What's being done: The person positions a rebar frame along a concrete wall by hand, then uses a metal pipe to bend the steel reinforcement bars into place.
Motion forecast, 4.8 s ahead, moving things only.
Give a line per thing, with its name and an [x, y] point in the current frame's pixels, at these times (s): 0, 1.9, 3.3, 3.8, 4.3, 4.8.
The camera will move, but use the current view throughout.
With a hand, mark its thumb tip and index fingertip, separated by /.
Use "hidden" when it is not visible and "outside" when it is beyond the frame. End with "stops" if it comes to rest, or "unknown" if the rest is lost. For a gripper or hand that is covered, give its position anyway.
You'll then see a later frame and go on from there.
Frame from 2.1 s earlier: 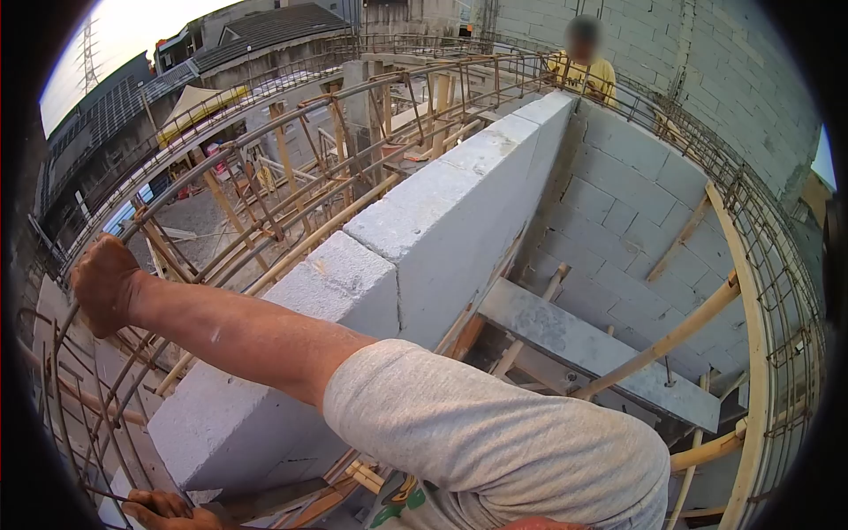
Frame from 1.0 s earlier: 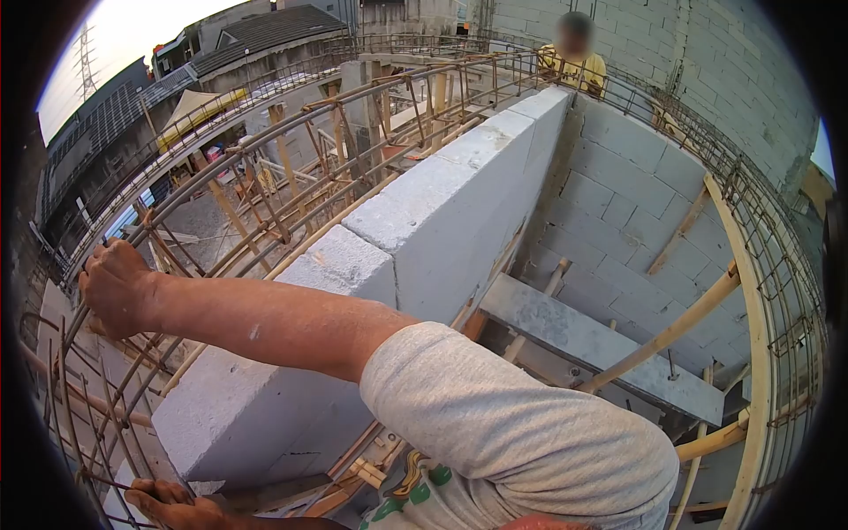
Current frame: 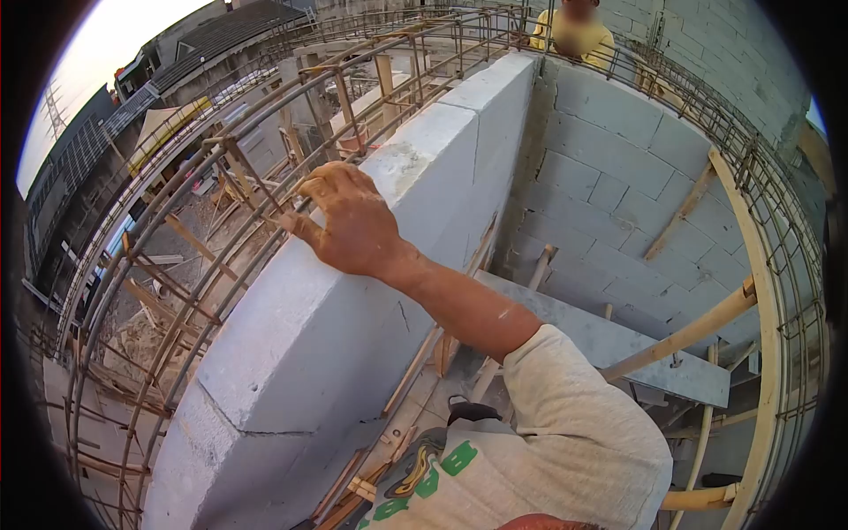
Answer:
metal pincer pliers: hidden [721, 121] [623, 61] [575, 60] [593, 23] [559, 25]

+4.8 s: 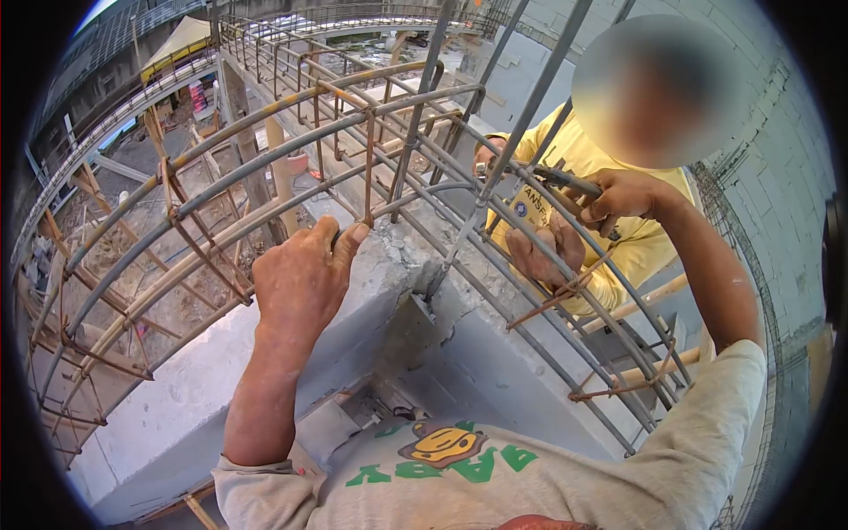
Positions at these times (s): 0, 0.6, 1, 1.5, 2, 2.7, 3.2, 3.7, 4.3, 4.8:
metal pincer pliers: [563, 183] [512, 173] [508, 163] [505, 173] [605, 158] outside hidden hidden hidden hidden
left hand: [362, 231]/[328, 247] [361, 230]/[327, 247] [363, 227]/[327, 250] [362, 227]/[326, 254] [360, 229]/[327, 249] [338, 241]/[311, 199] [351, 231]/[309, 199] unknown
right hand: [587, 216]/[569, 202] [558, 203]/[545, 199] [558, 186]/[541, 182] [557, 200]/[550, 199] [639, 189]/[635, 180] [751, 442]/[764, 423] unknown

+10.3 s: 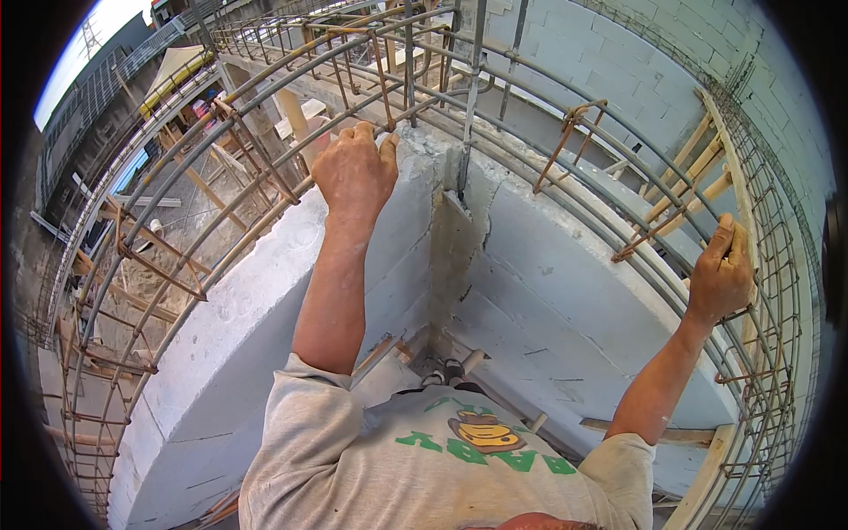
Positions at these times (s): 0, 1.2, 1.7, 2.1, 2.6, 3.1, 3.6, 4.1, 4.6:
right hand: [725, 217]/[724, 223] [724, 218]/[721, 225] [724, 217]/[721, 224] [724, 217]/[721, 224] [716, 208]/[713, 224] [696, 169]/[698, 182] [700, 172]/[702, 178] [698, 168]/[702, 175] [624, 144]/[642, 153]

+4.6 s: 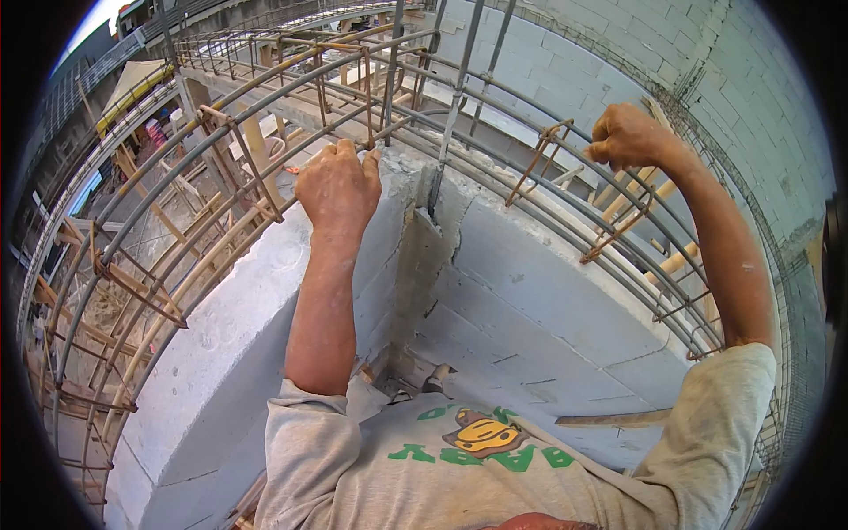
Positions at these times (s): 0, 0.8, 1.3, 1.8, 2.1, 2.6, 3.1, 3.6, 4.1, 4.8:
left hand: [374, 154]/[346, 156] [374, 152]/[347, 150] [375, 152]/[348, 153] [374, 152]/[347, 151] [375, 153]/[350, 149] [377, 153]/[357, 147] [381, 148]/[365, 138] [460, 154]/[458, 145] [438, 147]/[433, 132] [429, 166]/[437, 143]
right hand: [589, 158]/[606, 165] [545, 194]/[561, 205] [541, 205]/[558, 207] [553, 184]/[566, 188] [555, 187]/[571, 186] [562, 192]/[572, 189] [551, 188]/[573, 193] stops

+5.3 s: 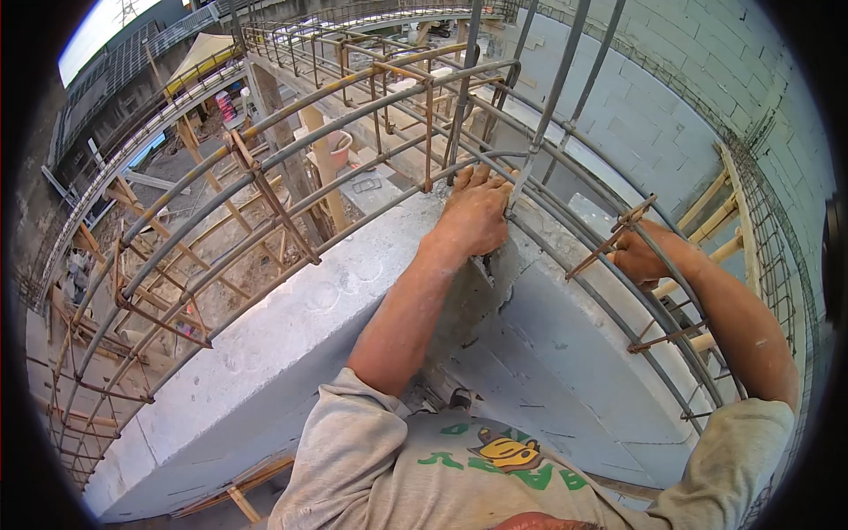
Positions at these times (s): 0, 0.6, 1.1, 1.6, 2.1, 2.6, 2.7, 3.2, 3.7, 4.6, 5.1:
right hand: [613, 260]/[633, 268] [641, 205]/[626, 235] [525, 99]/[536, 110] [447, 99]/[445, 115] [443, 90]/[446, 109] [438, 101]/[430, 111] [439, 104]/[428, 112] [438, 100]/[426, 111] [440, 101]/[437, 112] [444, 90]/[452, 111] [455, 94]/[457, 108]

